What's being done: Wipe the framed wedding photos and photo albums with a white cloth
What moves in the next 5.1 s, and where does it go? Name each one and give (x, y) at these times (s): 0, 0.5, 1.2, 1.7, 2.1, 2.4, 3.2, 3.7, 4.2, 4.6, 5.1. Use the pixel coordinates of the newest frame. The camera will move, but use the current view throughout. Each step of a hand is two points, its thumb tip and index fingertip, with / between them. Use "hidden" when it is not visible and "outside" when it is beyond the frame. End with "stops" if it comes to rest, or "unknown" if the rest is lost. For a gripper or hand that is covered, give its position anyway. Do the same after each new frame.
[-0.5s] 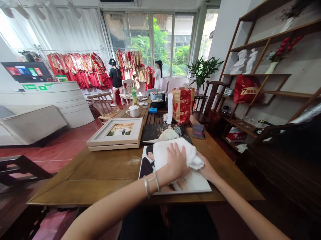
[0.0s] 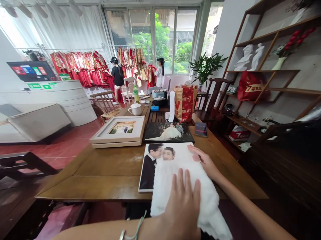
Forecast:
white cleaning cloth: (186, 193) (165, 150) (155, 151) (157, 164) (161, 160) (168, 174) (181, 192) (173, 149) (174, 154) (177, 142) (183, 191)
left hand: (197, 223)/(197, 179) (171, 166)/(174, 145) (156, 165)/(164, 147) (157, 183)/(168, 158) (163, 177)/(173, 154) (172, 195)/(182, 166) (189, 220)/(198, 182) (181, 162)/(184, 144) (179, 170)/(184, 149) (183, 153)/(191, 144) (195, 219)/(200, 181)

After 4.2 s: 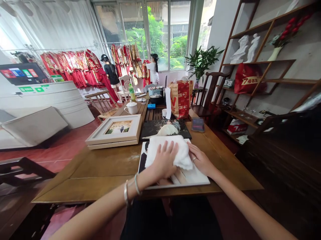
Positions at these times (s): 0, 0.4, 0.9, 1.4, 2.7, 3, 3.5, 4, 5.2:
white cleaning cloth: (168, 152) (172, 140) (176, 189) (182, 187) (154, 149) (154, 173) (149, 151) (150, 190) (153, 170)
left hand: (173, 167)/(178, 146) (177, 150)/(185, 141) (188, 215)/(193, 178) (197, 206)/(193, 173) (158, 162)/(165, 145) (156, 194)/(169, 165) (154, 166)/(161, 147) (139, 218)/(167, 180) (159, 191)/(166, 161)

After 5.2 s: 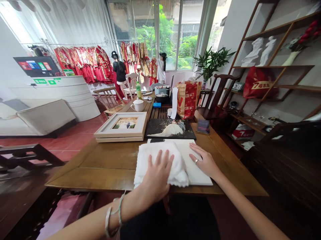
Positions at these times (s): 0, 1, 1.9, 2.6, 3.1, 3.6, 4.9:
white cleaning cloth: (160, 165) (173, 192) (170, 178) (158, 185) (156, 142) (164, 181) (161, 140)
left hand: (165, 185)/(174, 157) (175, 221)/(187, 182) (170, 198)/(184, 170) (150, 208)/(166, 171) (163, 152)/(163, 137) (161, 204)/(176, 171) (168, 150)/(169, 136)

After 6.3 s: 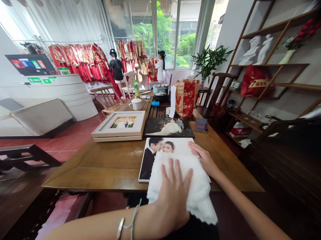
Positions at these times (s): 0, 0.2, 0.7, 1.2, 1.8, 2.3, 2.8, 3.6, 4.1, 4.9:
white cleaning cloth: (181, 183) (178, 165) (172, 152) (176, 178) (174, 136) (169, 183) (159, 142) (158, 145) (160, 164) (169, 169)
left hand: (189, 211)/(191, 170) (190, 187)/(187, 156) (182, 166)/(181, 145) (182, 198)/(189, 167) (176, 142)/(184, 135) (174, 196)/(183, 170) (161, 152)/(167, 139) (163, 156)/(168, 141) (161, 182)/(171, 156) (175, 193)/(181, 160)

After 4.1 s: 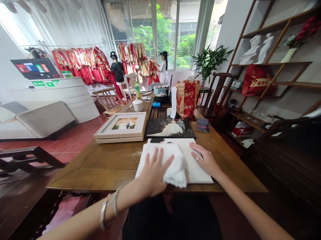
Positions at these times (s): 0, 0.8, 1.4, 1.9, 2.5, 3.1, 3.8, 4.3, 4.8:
white cleaning cloth: (162, 164) (172, 170) (178, 177) (175, 150) (176, 159) (172, 169) (173, 140) (177, 180) (173, 143)
left hand: (163, 182)/(173, 156) (178, 193)/(183, 160) (183, 201)/(189, 165) (184, 166)/(181, 143) (185, 175)/(185, 150) (175, 188)/(186, 164) (177, 150)/(182, 139) (185, 198)/(189, 168) (182, 155)/(182, 136)

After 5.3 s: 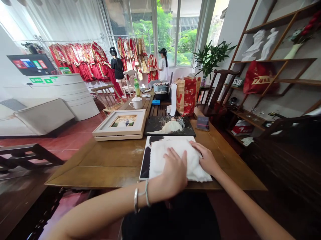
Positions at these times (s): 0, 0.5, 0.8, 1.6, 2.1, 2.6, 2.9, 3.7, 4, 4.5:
white cleaning cloth: (177, 160) (176, 165) (178, 168) (168, 180) (160, 139) (161, 179) (161, 142) (165, 180) (167, 145) (180, 187)
left hand: (185, 176)/(186, 151) (184, 182)/(186, 155) (186, 183)/(188, 157) (174, 201)/(183, 168) (165, 148)/(168, 136) (161, 202)/(175, 168) (167, 154)/(170, 139) (166, 206)/(179, 169) (175, 159)/(177, 139) (192, 215)/(191, 172)

